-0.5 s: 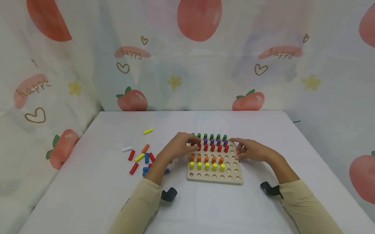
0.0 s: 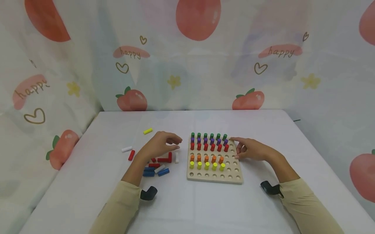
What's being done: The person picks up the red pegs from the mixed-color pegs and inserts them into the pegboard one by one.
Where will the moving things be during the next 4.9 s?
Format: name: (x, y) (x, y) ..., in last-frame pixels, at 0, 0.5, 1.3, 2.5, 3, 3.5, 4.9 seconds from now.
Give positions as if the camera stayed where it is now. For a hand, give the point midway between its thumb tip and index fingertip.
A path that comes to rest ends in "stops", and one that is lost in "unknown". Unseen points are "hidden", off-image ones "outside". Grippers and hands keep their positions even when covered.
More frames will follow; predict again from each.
left hand: (187, 145) (173, 148) (157, 148) (160, 153) (160, 154) (157, 148) (158, 151)

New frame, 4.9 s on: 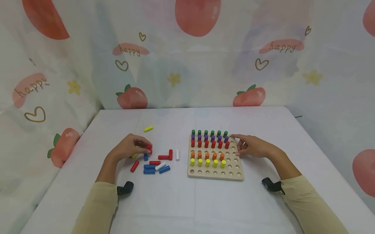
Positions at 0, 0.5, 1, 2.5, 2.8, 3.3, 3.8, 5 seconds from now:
red wooden peg: (150, 149) (150, 141) (156, 141) (172, 142) (176, 142) (183, 143) (187, 146) (191, 148)
left hand: (158, 149) (159, 143) (164, 141) (180, 143) (184, 142) (191, 144) (195, 146) (200, 148)

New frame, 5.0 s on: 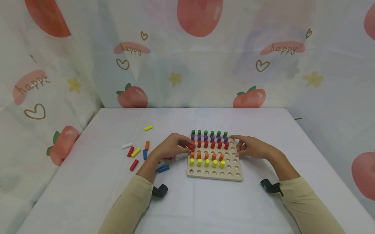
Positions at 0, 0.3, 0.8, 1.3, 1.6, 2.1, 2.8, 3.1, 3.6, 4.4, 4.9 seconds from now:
left hand: (199, 148) (200, 149) (200, 149) (200, 149) (201, 149) (201, 148) (195, 147) (188, 147) (179, 148) (168, 154) (167, 155)

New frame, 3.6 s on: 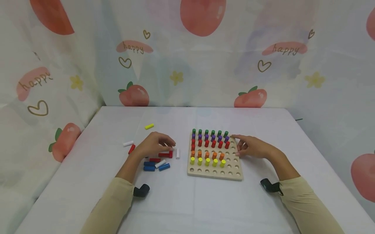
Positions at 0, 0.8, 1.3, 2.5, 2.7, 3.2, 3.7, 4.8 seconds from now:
left hand: (180, 147) (169, 153) (168, 154) (169, 150) (168, 149) (169, 150) (170, 153) (171, 149)

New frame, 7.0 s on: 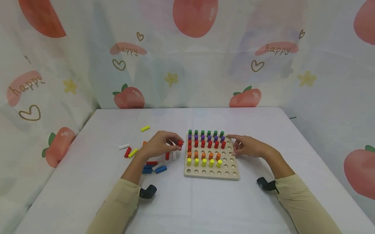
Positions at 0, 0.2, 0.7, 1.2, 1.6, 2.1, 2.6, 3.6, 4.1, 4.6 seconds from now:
red wooden peg: (180, 144) (182, 144) (188, 144) (190, 143) (195, 144) (194, 144) (195, 146) stops
left hand: (189, 145) (191, 145) (195, 145) (199, 144) (201, 144) (202, 146) (203, 147) stops

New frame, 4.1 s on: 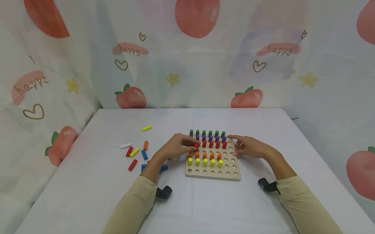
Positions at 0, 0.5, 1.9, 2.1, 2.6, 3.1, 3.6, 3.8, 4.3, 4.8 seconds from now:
left hand: (205, 146) (206, 148) (198, 141) (193, 140) (182, 141) (177, 149) (176, 149) (176, 150) (176, 150) (174, 142)

